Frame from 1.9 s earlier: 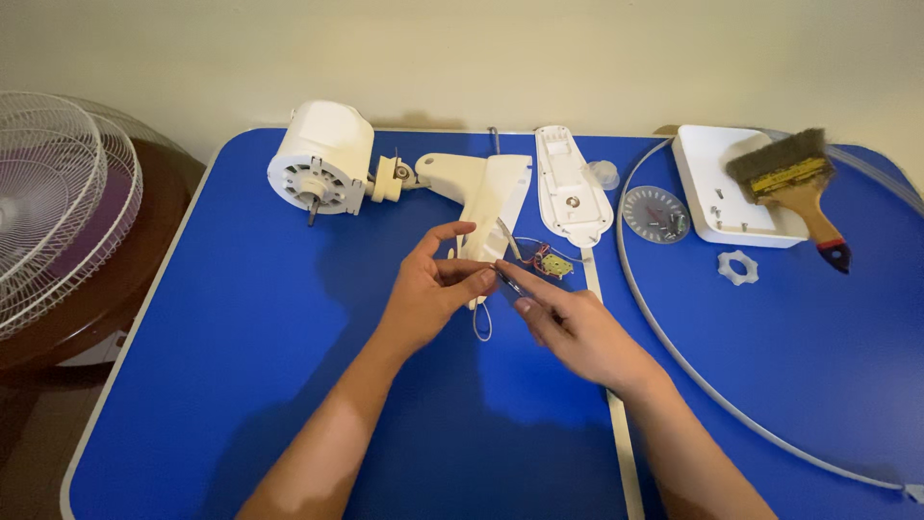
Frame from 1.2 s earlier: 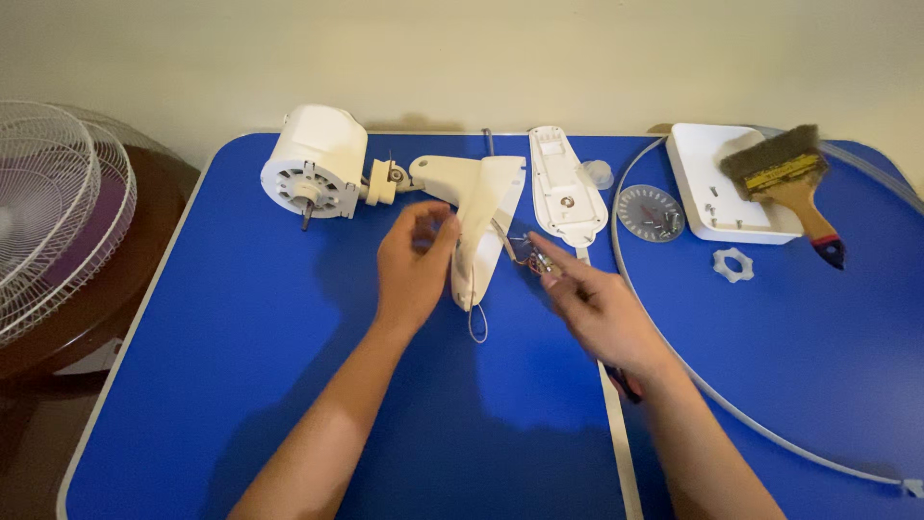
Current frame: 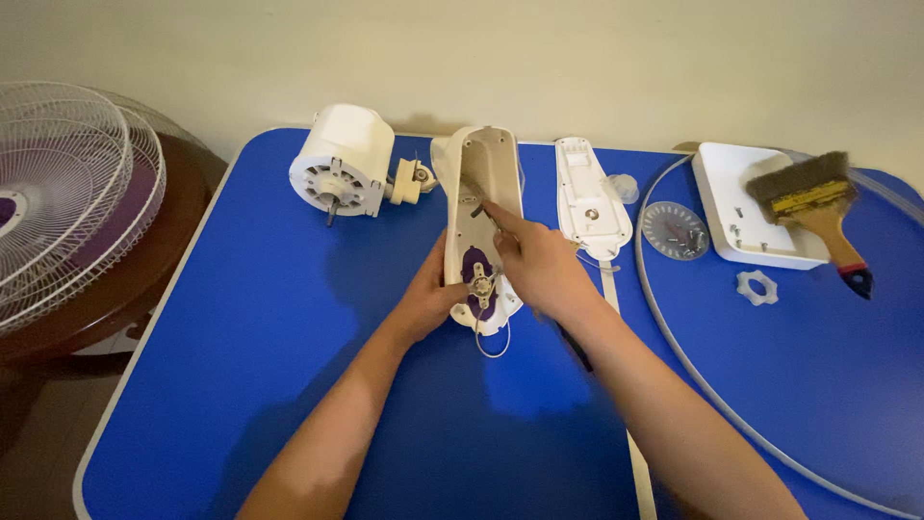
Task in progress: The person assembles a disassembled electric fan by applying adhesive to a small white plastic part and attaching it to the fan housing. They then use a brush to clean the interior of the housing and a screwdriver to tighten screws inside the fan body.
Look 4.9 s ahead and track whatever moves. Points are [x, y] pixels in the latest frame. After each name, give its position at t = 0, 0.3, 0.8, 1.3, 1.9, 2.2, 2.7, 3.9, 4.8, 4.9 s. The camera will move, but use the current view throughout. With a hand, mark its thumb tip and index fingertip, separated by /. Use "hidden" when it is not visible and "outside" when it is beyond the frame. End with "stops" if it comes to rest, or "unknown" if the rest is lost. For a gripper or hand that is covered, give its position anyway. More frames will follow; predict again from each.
red and black screwdriver: [572, 344] [569, 340] [567, 336] [568, 331] [568, 325] [561, 283] [556, 265] [570, 256] [585, 267] [580, 265]
right hand: [499, 236]/[486, 197] [498, 233]/[485, 196] [498, 228]/[485, 194] [494, 227]/[481, 193] [497, 229]/[481, 199] [499, 221]/[482, 213] [503, 230]/[493, 230] [519, 227]/[518, 240] [623, 228]/[613, 226] [606, 237]/[596, 233]

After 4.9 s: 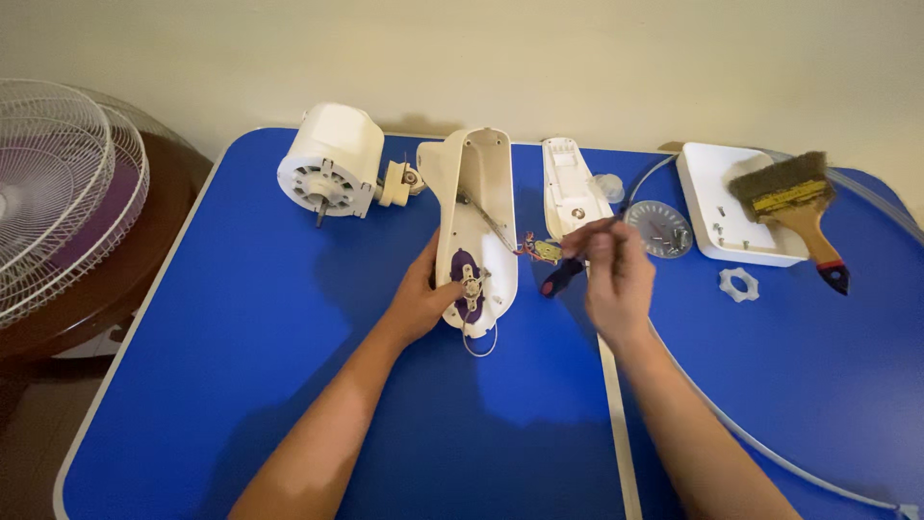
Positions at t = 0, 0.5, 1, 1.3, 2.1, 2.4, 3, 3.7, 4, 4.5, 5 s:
red and black screwdriver: [572, 266] [588, 266] [591, 260] [606, 252] [669, 245] [650, 197] [568, 161] [562, 168] [560, 171] [548, 180] [532, 175]
right hand: [597, 238]/[588, 234] [585, 259]/[572, 256] [596, 271]/[621, 237] [604, 271]/[623, 237] [693, 234]/[683, 224] [692, 194]/[699, 188] [606, 141]/[596, 145] [591, 144]/[589, 152] [592, 149]/[587, 156] [565, 162]/[573, 154] [563, 166]/[575, 108]

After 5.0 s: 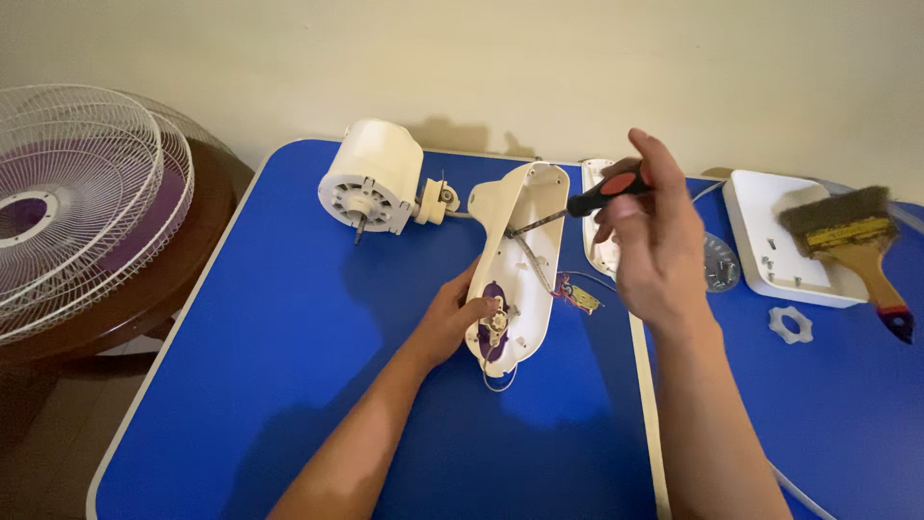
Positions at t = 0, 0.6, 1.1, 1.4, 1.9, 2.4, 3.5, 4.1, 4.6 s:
white plastic fan housing: [515, 264] [515, 261] [513, 262] [514, 260] [515, 259] [514, 259] [513, 259] [505, 247] [500, 245]
red and black screwdriver: [585, 204] [599, 224] [609, 246] [612, 243] [617, 247] [612, 245] [609, 251] [652, 231] [602, 280]
left hand: [495, 305]/[497, 254] [494, 301]/[496, 255] [490, 298]/[496, 257] [489, 298]/[496, 254] [490, 297]/[498, 255] [491, 296]/[500, 257] [490, 296]/[500, 256] [476, 291]/[493, 259] [471, 285]/[491, 256]
right hand: [618, 197]/[636, 138] [646, 195]/[632, 162] [644, 209]/[636, 189] [639, 205]/[644, 201] [649, 209]/[637, 204] [634, 215]/[645, 227] [631, 215]/[627, 226] [668, 230]/[661, 230] [600, 288]/[602, 274]

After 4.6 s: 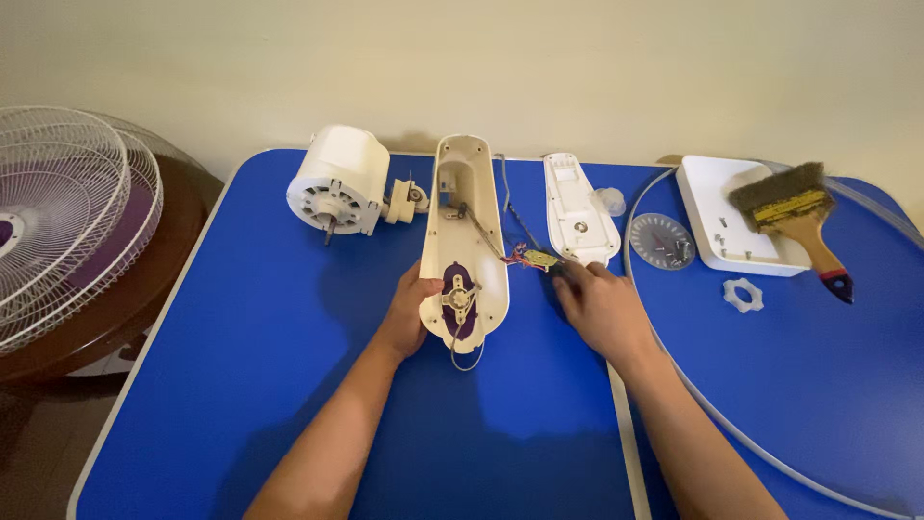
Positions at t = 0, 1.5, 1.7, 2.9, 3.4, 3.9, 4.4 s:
white plastic fan housing: [465, 243] [473, 261] [467, 257] [467, 244] [456, 233] stops
grey cable with wired switch: [534, 259] hidden hidden [478, 242] [542, 262] [535, 270] [539, 271]
left hand: [438, 284]/[457, 255] [456, 304]/[459, 252] [455, 300]/[457, 252] [452, 299]/[448, 240] [434, 297]/[445, 241] [441, 298]/[444, 238] [445, 301]/[444, 232]
right hand: [562, 278]/[564, 264] [465, 237]/[467, 224] [466, 242]/[470, 223] [480, 256]/[482, 247] [466, 277]/[467, 267] [440, 227]/[443, 227] [447, 216]/[453, 220]

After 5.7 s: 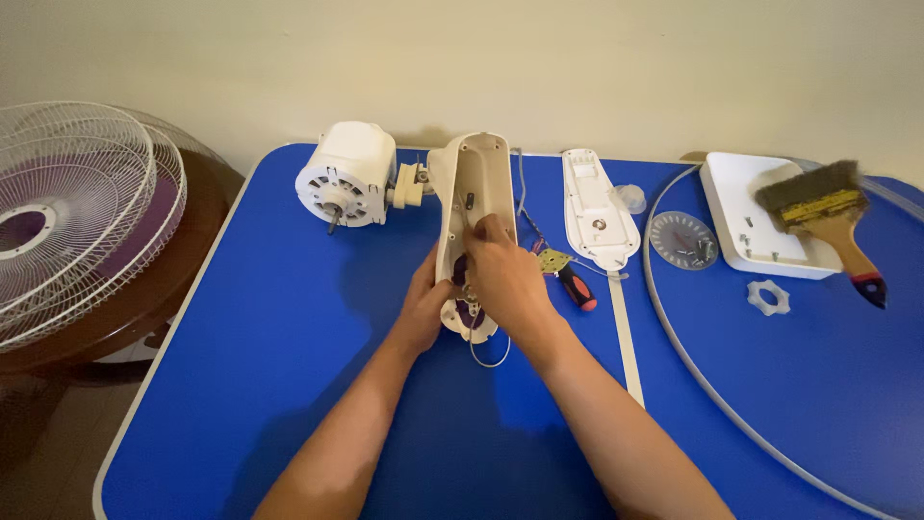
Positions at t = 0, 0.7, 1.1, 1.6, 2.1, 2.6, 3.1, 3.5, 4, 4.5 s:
red and black screwdriver: [567, 277] [567, 277] [567, 277] [567, 277] [567, 277] [567, 277] [560, 269] [591, 240] [592, 244] [557, 252]
left hand: [455, 288]/[462, 235] [461, 295]/[462, 227] [460, 292]/[469, 241] [462, 292]/[475, 252] [459, 292]/[472, 258] [461, 293]/[471, 247] [459, 290]/[469, 237] stops
right hand: [475, 258]/[468, 239] [477, 235]/[480, 192] [474, 235]/[474, 194] [478, 219]/[474, 200] [468, 224]/[464, 194] [474, 228]/[472, 214] [574, 277]/[586, 287] [614, 246]/[617, 262] [651, 239]/[642, 248] [606, 251]/[605, 251]

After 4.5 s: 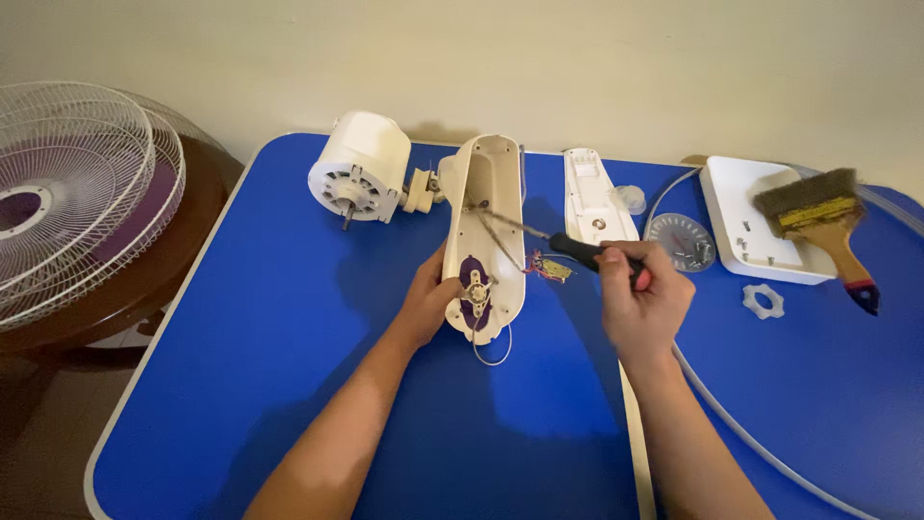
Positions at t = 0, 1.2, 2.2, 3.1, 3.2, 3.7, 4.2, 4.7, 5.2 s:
red and black screwdriver: [569, 246] [563, 254] [549, 231] [595, 216] [652, 197] [584, 260] [562, 273] stops
right hand: [611, 249]/[609, 249] [598, 257]/[602, 257] [571, 230]/[592, 181] [635, 209]/[623, 200] [687, 211]/[662, 205] [590, 281]/[597, 257] [579, 246]/[586, 234] [478, 221]/[479, 217] [477, 223]/[479, 206]

